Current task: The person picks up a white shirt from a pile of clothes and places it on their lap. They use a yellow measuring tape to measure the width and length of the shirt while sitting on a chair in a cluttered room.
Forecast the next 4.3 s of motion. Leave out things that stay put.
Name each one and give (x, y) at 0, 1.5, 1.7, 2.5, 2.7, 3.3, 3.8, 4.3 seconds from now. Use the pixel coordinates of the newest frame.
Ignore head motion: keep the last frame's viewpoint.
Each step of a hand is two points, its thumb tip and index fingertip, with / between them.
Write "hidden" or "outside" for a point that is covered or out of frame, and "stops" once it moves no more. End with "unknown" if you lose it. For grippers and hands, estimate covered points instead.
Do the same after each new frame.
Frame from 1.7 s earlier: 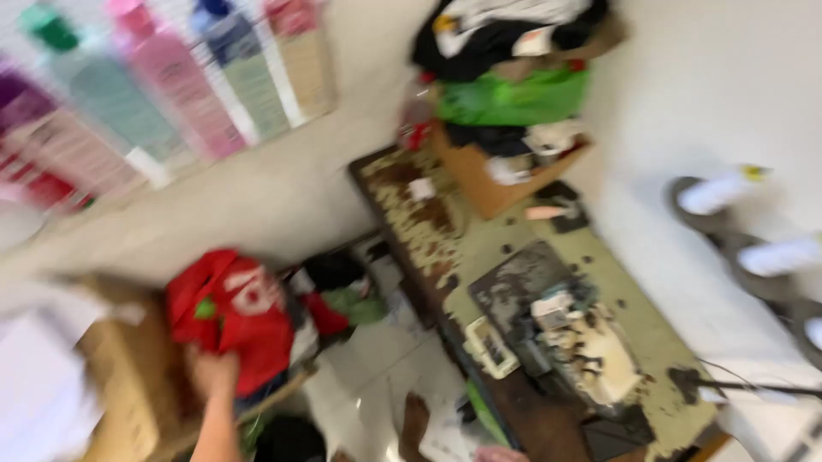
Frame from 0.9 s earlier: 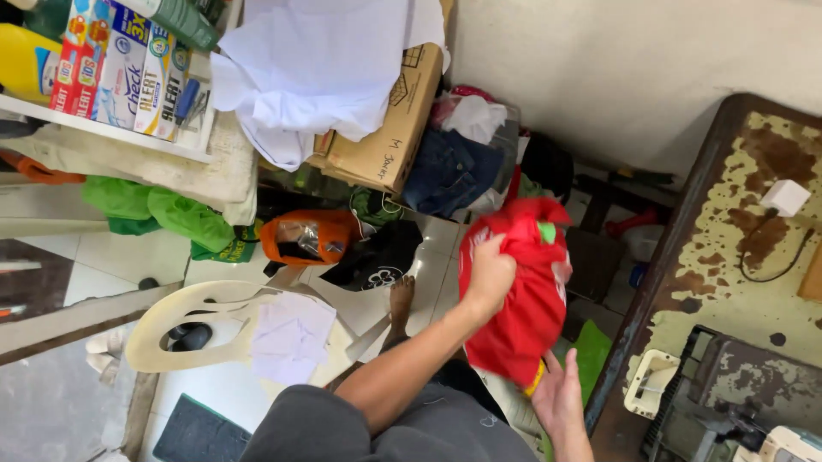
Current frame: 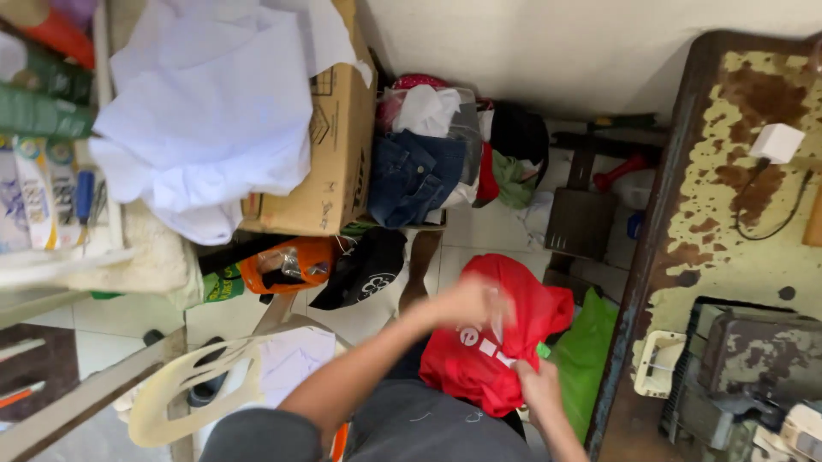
red tote bag with white print: (495, 336) (444, 234) (414, 187) (426, 216) (466, 243) stops
translucent plastic bag: hidden hidden (562, 31) (618, 169) (669, 272) outside outside outside
white collared shirt: hidden hidden (510, 7) (581, 120) (639, 227) outside outside outside
yellow measuring tape: hidden hidden hidden hidden (535, 311) outside outside hidden
right hand: (517, 365)/(519, 373) (456, 236)/(445, 239) (416, 181)/(415, 188) (480, 220)/(496, 205) (523, 337)/(525, 320) outside outside outside

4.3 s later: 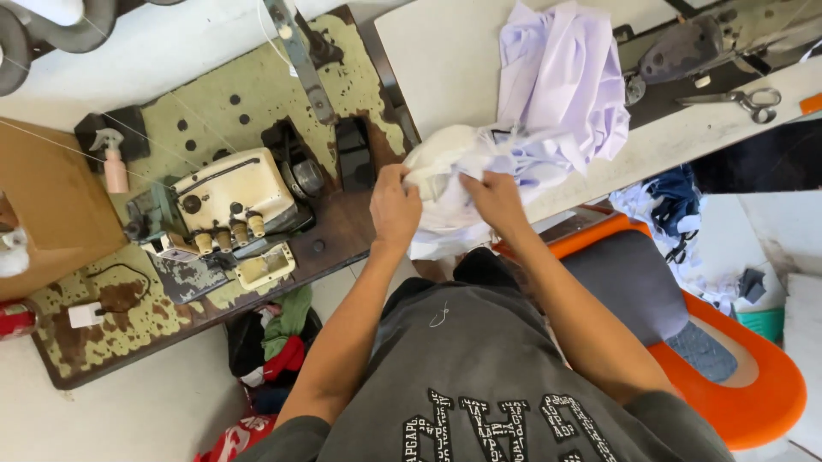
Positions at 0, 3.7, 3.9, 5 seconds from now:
translucent plastic bag: (443, 180) (65, 450) (175, 403) hidden
white collared shirt: (501, 167) (454, 287) (463, 295) (526, 211)
yellow measuring tape: hidden hidden (515, 324) (576, 201)
left hand: (410, 184)/(406, 171) (284, 287)/(237, 246) (387, 289)/(409, 228) (479, 216)/(461, 214)
right hand: (465, 178)/(467, 188) (521, 250)/(527, 226) (413, 326)/(400, 305) (545, 146)/(550, 146)

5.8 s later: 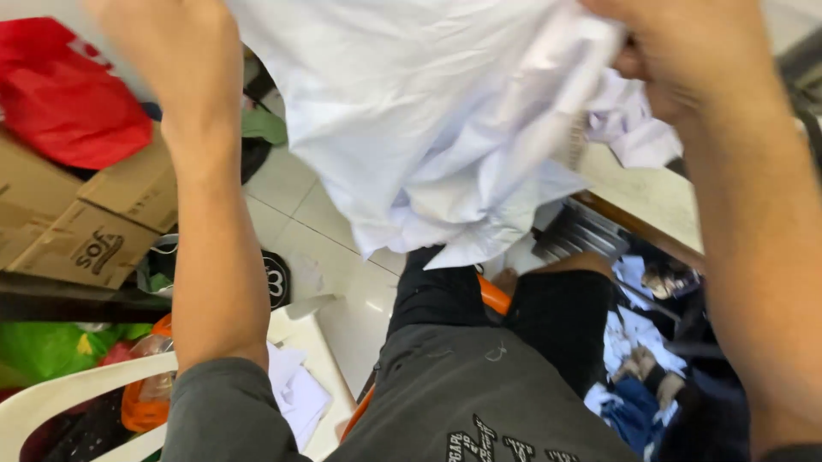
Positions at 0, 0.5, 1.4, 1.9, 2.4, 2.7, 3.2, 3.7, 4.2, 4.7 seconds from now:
white collared shirt: (430, 128) (472, 151) (429, 261) (572, 254) (549, 279) (556, 269) (556, 269) (485, 244) (506, 261) (546, 259)
yellow measuring tape: (567, 94) (583, 76) (550, 265) (595, 284) (644, 306) (609, 258) (564, 299) (463, 276) (481, 278) (512, 285)
right hand: (594, 7)/outside outside/(597, 0) (549, 233)/(561, 243) (810, 292)/(795, 315) (664, 292)/(647, 263) (669, 287)/(651, 251) (469, 267)/(465, 256) (477, 278)/(471, 282) (522, 286)/(514, 286) (621, 319)/(611, 315)

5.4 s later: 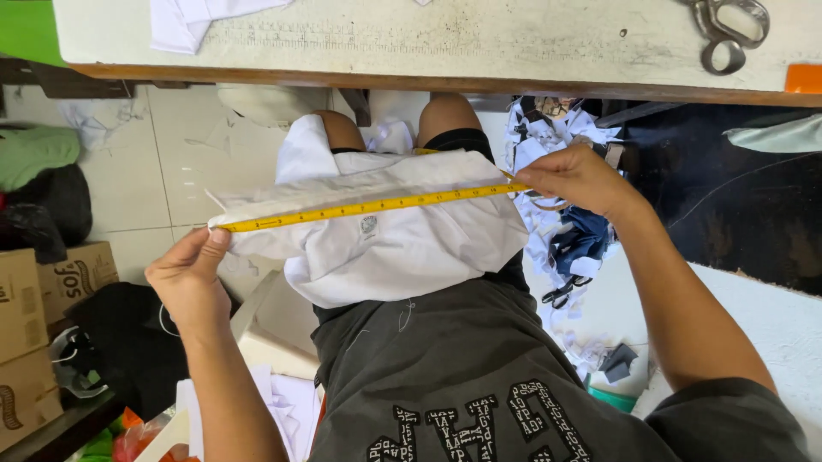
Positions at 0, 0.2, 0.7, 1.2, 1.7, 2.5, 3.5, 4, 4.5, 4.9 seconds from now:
white collared shirt: (379, 228) (381, 232) (364, 230) (370, 244) (413, 245) (389, 251) (399, 249) stops
yellow measuring tape: (372, 207) (375, 204) (346, 202) (347, 203) (411, 225) (444, 225) (406, 234) (407, 235) (406, 235) (402, 242)
left hand: (229, 228)/(219, 226) (240, 223)/(238, 221) (248, 242)/(246, 240) (212, 220)/(207, 217) (249, 215)/(241, 212) (266, 233)/(273, 230) (246, 220)/(241, 217) (252, 222)/(246, 216) (261, 223)/(256, 220) (259, 230)/(254, 227)
right hand: (522, 177)/(516, 180) (517, 183)/(512, 185) (444, 165)/(449, 161) (465, 186)/(462, 179) (555, 219)/(547, 210) (588, 204)/(581, 199) (548, 231)/(540, 223) (549, 233)/(541, 227) (552, 240)/(535, 232) (547, 260)/(536, 247)

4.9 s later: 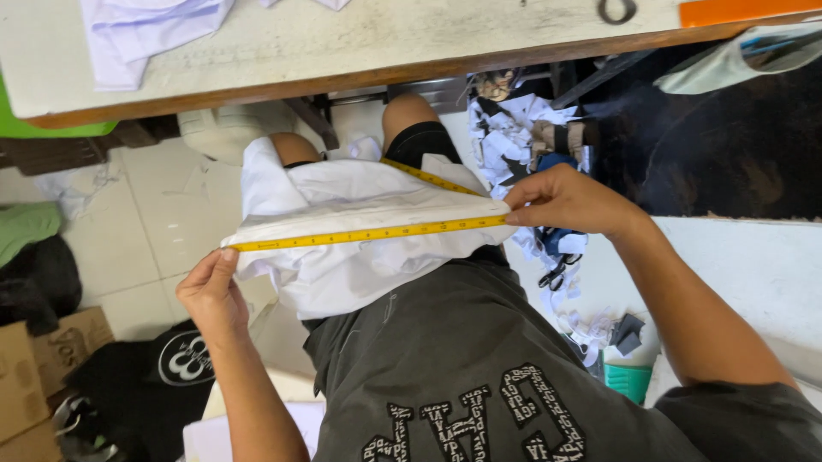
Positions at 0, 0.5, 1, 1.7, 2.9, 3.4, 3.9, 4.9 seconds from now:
white collared shirt: (360, 236) (354, 239) (366, 240) (361, 240) (352, 239) (300, 264) stops
yellow measuring tape: (370, 234) (370, 238) (379, 242) (372, 244) (360, 237) (365, 165) (383, 105) outside
pale lavender shirt: (157, 28) (157, 28) (157, 28) (157, 28) (157, 28) (157, 28) (157, 28) (96, 200)
left hand: (233, 249)/(228, 246) (235, 251)/(231, 249) (237, 251)/(232, 248) (229, 252)/(223, 249) (200, 261)/(207, 253) (328, 170)/(343, 163) (250, 67)/(201, 15) outside
right hand: (507, 222)/(496, 213) (514, 219)/(508, 213) (513, 223)/(504, 223) (499, 224)/(495, 224) (511, 217)/(491, 198) (408, 196)/(390, 187) (372, 130)/(373, 154) outside

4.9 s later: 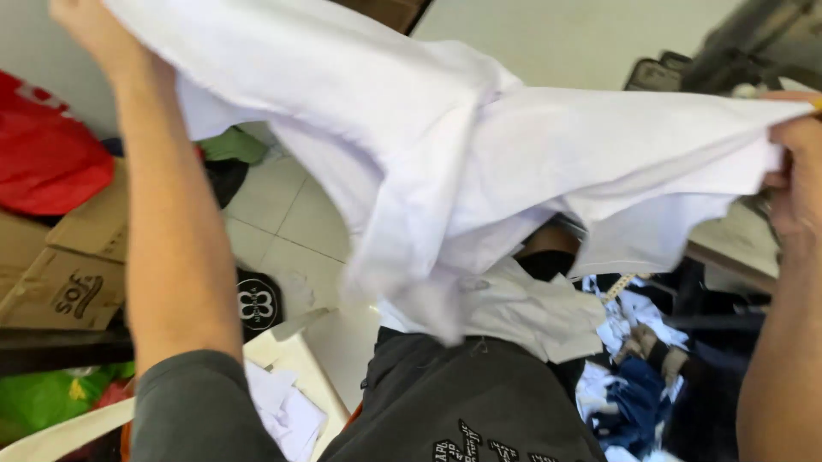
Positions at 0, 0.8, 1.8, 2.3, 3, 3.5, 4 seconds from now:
yellow measuring tape: (814, 103) (629, 107) (645, 293) (698, 325) (547, 299) (466, 293) (481, 295)
pale lavender shirt: (443, 160) (504, 233) (494, 294) (495, 290) (488, 274) (482, 272) (492, 267)
left hand: outside (480, 175)/(506, 150) (366, 262)/(385, 249) (459, 231)/(458, 214) (449, 273)/(454, 275) (453, 291)/(460, 285) (445, 279)/(450, 273)
right hand: (774, 136)/(766, 108) (603, 108)/(608, 64) (618, 300)/(618, 296) (754, 328)/(723, 313) (560, 313)/(549, 307) (473, 298)/(465, 306) (480, 294)/(475, 286)

